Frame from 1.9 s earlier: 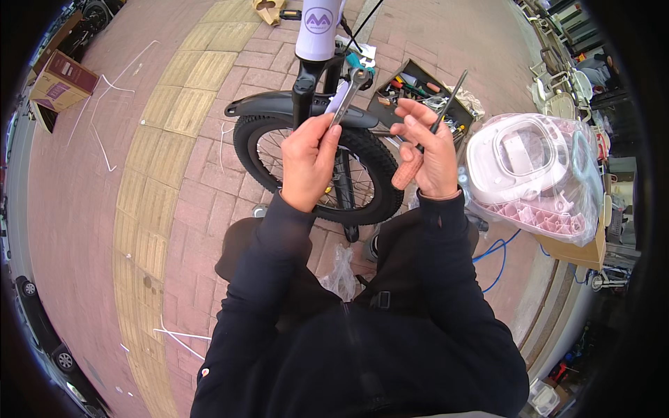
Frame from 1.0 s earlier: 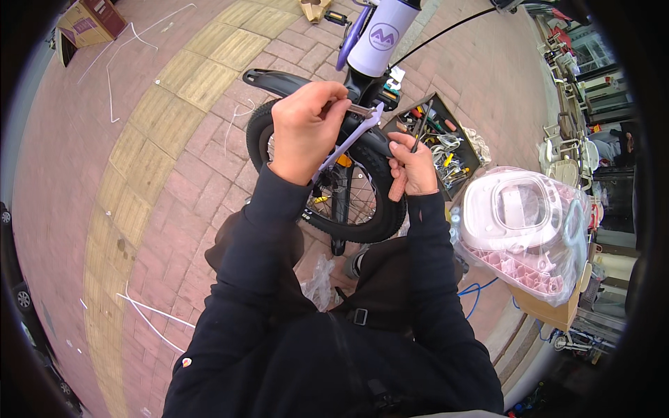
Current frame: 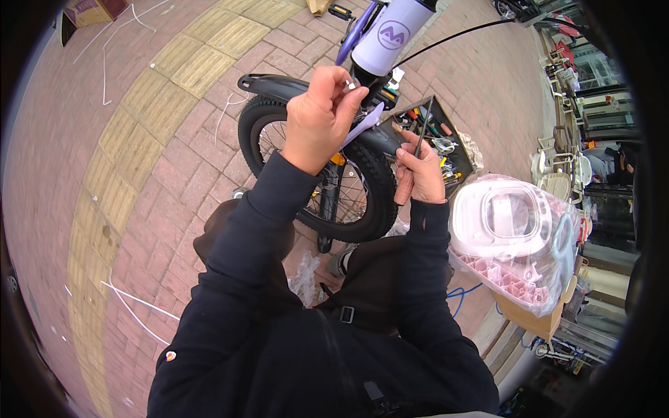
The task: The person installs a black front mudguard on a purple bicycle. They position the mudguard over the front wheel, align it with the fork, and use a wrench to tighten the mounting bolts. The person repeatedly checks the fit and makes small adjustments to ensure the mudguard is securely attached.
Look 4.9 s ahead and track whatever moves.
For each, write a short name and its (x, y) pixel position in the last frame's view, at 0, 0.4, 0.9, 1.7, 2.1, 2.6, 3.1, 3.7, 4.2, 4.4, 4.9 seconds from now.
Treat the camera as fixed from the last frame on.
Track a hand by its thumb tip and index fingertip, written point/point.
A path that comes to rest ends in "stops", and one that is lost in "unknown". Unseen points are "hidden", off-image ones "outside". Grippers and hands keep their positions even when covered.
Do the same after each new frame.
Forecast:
silver wrench: (350, 88) (357, 93) (354, 96) (351, 99) (363, 103) (377, 93) (372, 93) (377, 97) (367, 93) (361, 91) (367, 94)
screwdriver with pinkish-brown handle: (416, 155) (438, 176) (438, 167) (435, 154) (441, 156) (435, 155) (434, 157) (426, 167) (423, 168) (418, 163) (417, 163)
left hand: (361, 91)/(345, 81) (363, 96)/(359, 80) (367, 94)/(359, 87) (355, 104)/(349, 88) (369, 111)/(367, 90) (376, 100)/(375, 85) (378, 98)/(370, 90) (382, 103)/(370, 95) (379, 92)/(377, 90) (374, 91)/(370, 94) (379, 99)/(371, 95)
right hand: (399, 150)/(401, 133) (430, 181)/(436, 157) (446, 184)/(448, 166) (467, 166)/(467, 160) (470, 167)/(470, 158) (463, 164)/(466, 157) (462, 166)/(466, 158) (450, 185)/(449, 170) (441, 185)/(443, 173) (446, 174)/(441, 172) (439, 172)/(435, 173)

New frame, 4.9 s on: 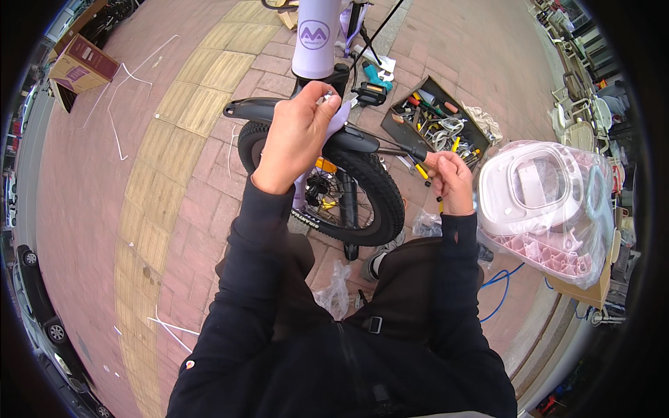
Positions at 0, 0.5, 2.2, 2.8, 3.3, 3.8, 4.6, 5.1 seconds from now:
silver wrench: (325, 99) (335, 100) (339, 97) (341, 103) (219, 117) hidden hidden hidden
screwdriver with pinkish-brown handle: (414, 152) (417, 155) (422, 153) (417, 150) (441, 186) hidden hidden hidden
black front mudguard: (303, 114) (303, 114) (303, 114) (303, 114) (293, 109) (329, 117) (327, 122) (324, 122)
left hand: (336, 100)/(331, 98) (343, 102)/(336, 100) (352, 101)/(338, 96) (350, 108)/(341, 98) (183, 96)/(202, 97) (291, 132)/(301, 95) (300, 147)/(330, 118) (294, 139)/(325, 103)
right hand: (439, 155)/(436, 157) (437, 157)/(436, 153) (437, 161)/(439, 147) (436, 160)/(437, 148) (473, 154)/(473, 145) (356, 156)/(369, 132) (347, 153)/(361, 133) (370, 144)/(366, 107)

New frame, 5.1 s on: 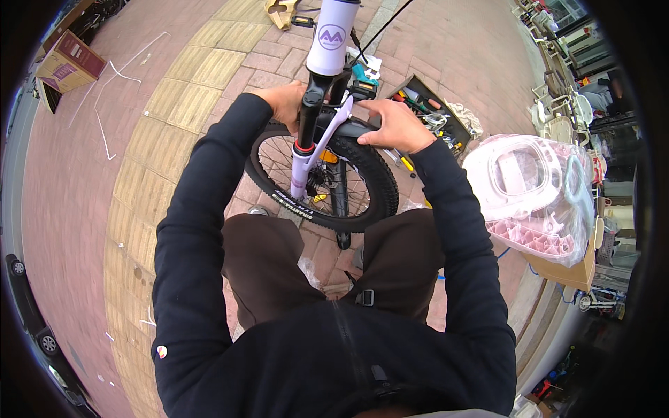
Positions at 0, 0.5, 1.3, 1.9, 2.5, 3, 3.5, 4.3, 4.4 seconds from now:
silver wrench: hidden (217, 101) (318, 81) (328, 82) (337, 84) (339, 84) (340, 84) hidden hidden
screwdriver with pinkish-brown handle: hidden (454, 125) (421, 142) (417, 143) (411, 149) (411, 148) (412, 148) (425, 146) (442, 141)
left hand: (293, 132)/(323, 99) (222, 89)/(233, 92) (330, 84)/(318, 83) (334, 81)/(327, 73) (339, 83)/(333, 81) (346, 86)/(336, 86) (346, 87)/(338, 87) (346, 79)/(340, 75) (342, 71)/(339, 68)
right hand: (368, 135)/(363, 103) (493, 130)/(480, 125) (451, 144)/(448, 140) (445, 150)/(443, 142) (430, 164)/(432, 149) (433, 154)/(430, 148) (433, 153)/(435, 144) (442, 157)/(443, 144) (459, 156)/(457, 145)

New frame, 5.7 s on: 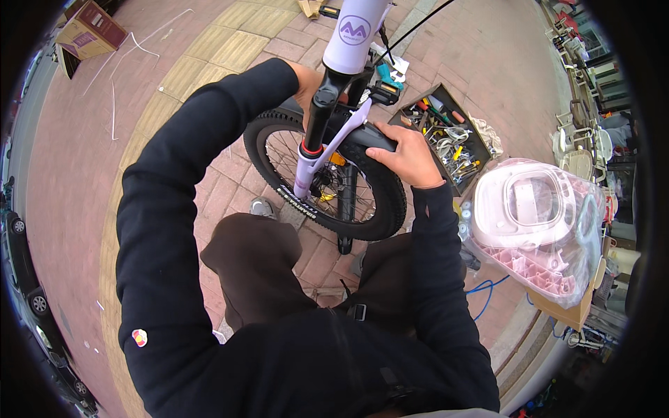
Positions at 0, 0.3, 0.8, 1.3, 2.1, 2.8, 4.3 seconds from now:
black front mudguard: (337, 119) (338, 121) (337, 119) (311, 110) (316, 104) (316, 104) (318, 99)
left hand: (312, 131)/(346, 110) (306, 134)/(338, 111) (317, 126)/(339, 108) (273, 79)/(265, 69) (252, 89)/(254, 96) (257, 91)/(256, 96) (268, 91)/(267, 96)
right hand: (372, 152)/(379, 126) (373, 150)/(378, 123) (370, 146)/(374, 124) (385, 164)/(394, 135) (382, 132)/(395, 119) (378, 146)/(388, 134) (389, 181)/(405, 163)

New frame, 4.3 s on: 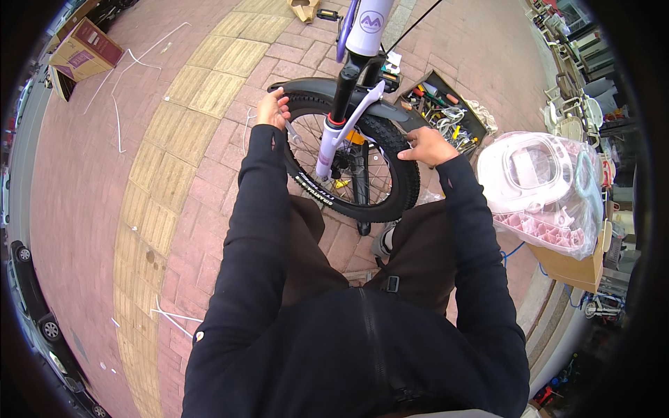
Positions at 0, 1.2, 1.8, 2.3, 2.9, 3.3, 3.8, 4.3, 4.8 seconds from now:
silver wrench: (290, 130) hidden (264, 112) (259, 96) (251, 70) (244, 48) (262, 49) (280, 50) (295, 51)
black front mudguard: (329, 89) (350, 101) (334, 102) (305, 113) (318, 106) (345, 94) (336, 107) (333, 108) (329, 102)
purple bicycle: (362, 52) (362, 52) (355, 54) (349, 57) (315, 67) (319, 66) (314, 66) (323, 68) (324, 65)
left hand: (282, 86)/(280, 91) (313, 111)/(338, 87) (283, 73)/(279, 81) (284, 78)/(281, 84) (290, 66)/(289, 63) (286, 77)/(301, 62) (317, 98)/(349, 91) (301, 95)/(332, 82) (303, 94)/(333, 81)
right hand: (401, 152)/(412, 137) (377, 122)/(385, 109) (369, 174)/(390, 163) (368, 186)/(385, 175) (343, 137)/(364, 123) (376, 123)/(387, 117) (347, 130)/(365, 124) stops

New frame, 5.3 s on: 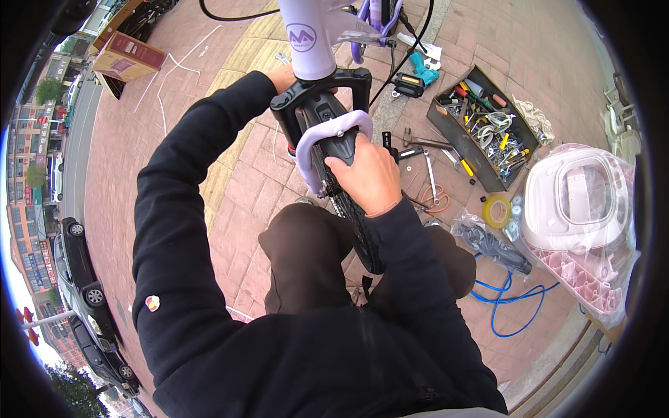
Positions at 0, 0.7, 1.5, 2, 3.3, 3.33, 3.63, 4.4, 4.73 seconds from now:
silver wrench: (284, 61) hidden hidden (293, 66) hidden hidden (300, 74) hidden hidden
screwdriver with pinkish-brown handle: hidden hidden hidden hidden (506, 162) (512, 156) (476, 141) (462, 141) (456, 139)
black front mudguard: (327, 113) (327, 112) (321, 106) (354, 117) (354, 119) stops
purple bicycle: (315, 75) (320, 69) (340, 68) (330, 77) stops
left hand: (305, 105)/(338, 89) (297, 122)/(306, 109) (299, 110)/(291, 83) (321, 136)/(353, 97) (330, 133)/(356, 105) (330, 132)/(356, 105) (328, 127)/(347, 102) (328, 143)/(351, 111) (330, 142)/(355, 109)
right hand: (333, 158)/(358, 149) (358, 198)/(380, 174) (424, 172)/(437, 137) (382, 152)/(394, 119) (542, 127)/(536, 99) (589, 137)/(578, 110) (537, 133)/(524, 120) (536, 132)/(522, 121) (529, 130)/(514, 119)

